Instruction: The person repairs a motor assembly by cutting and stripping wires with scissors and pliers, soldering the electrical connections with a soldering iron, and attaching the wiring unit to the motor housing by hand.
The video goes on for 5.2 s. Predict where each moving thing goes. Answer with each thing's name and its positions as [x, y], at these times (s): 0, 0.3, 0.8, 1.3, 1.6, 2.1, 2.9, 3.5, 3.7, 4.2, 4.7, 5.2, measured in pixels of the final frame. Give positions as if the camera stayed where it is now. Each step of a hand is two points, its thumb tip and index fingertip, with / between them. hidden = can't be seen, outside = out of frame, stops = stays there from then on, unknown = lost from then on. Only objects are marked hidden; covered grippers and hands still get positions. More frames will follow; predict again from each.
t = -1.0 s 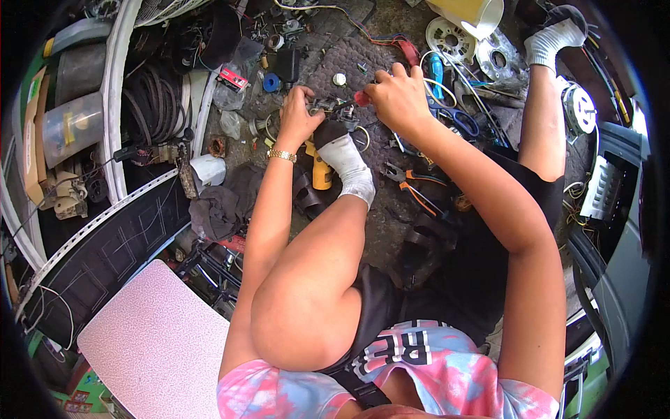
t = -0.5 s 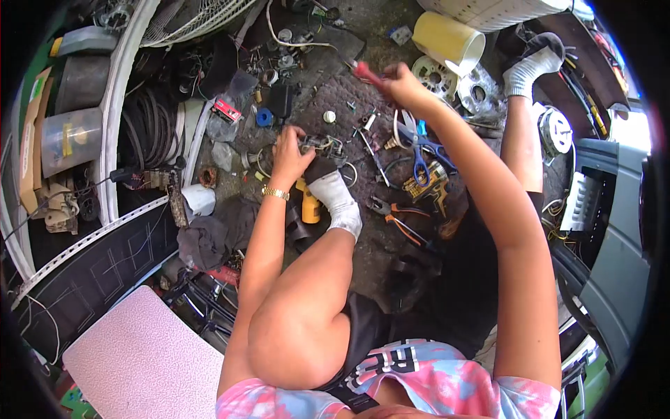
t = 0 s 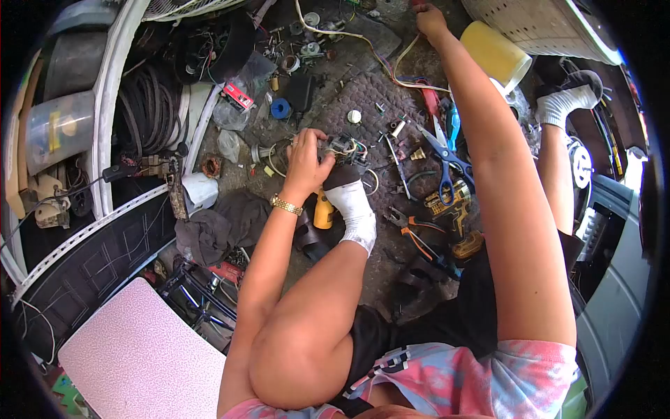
red-handled soldering iron: [419, 4] [398, 12] stops
small switch with red wires: hidden [270, 117] hidden hidden hidden [267, 389] [291, 366] [310, 346] [315, 337] [282, 239] [318, 173] hidden
white power strip: hidden hidden hidden outside outside [468, 398] [467, 373] [469, 354] [470, 349] [470, 358] hidden hidden
left hand: [328, 153]/[322, 139] [275, 124]/[273, 118] outside outside [341, 412]/[348, 403] [260, 400]/[251, 387] [298, 391]/[291, 379] [319, 352]/[315, 337] [322, 343]/[321, 330] [302, 250]/[283, 225] [326, 174]/[314, 165] [321, 153]/[308, 150]
right hand: [414, 10]/[412, 5] [452, 39]/[444, 23] [547, 303]/[546, 301] [514, 316]/[513, 313] [493, 334]/[489, 334] [445, 340]/[447, 336] [467, 338]/[471, 337] [470, 339]/[473, 337] [468, 340]/[472, 337] [499, 343]/[512, 327] [404, 171]/[397, 165] [351, 172]/[361, 156]

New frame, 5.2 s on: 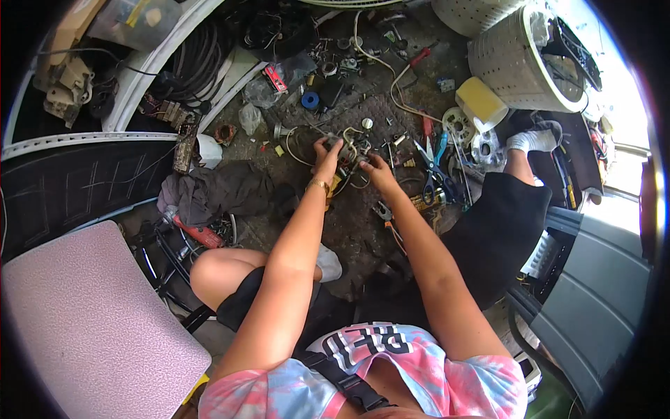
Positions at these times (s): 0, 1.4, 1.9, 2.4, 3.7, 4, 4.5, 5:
motor assembly with yellow neck: [345, 157] [285, 391] [293, 352] [300, 305] [296, 304] [297, 301] [297, 301] [297, 288]
small switch with red wires: hidden hidden hidden hidden [227, 299] [190, 260] [261, 180] hidden
left hand: [341, 139]/[326, 137] [262, 398]/[231, 343] [291, 373]/[264, 312] [306, 329]/[264, 295] [242, 299]/[231, 283] [210, 256]/[190, 249] [252, 229]/[229, 204] [269, 308]/[242, 247]
right hand: [359, 161]/[366, 154] [289, 404]/[287, 388] [329, 386]/[322, 350] [340, 341]/[326, 294] [211, 275]/[225, 267] [226, 281]/[218, 268] [249, 190]/[244, 148] [311, 342]/[317, 270]

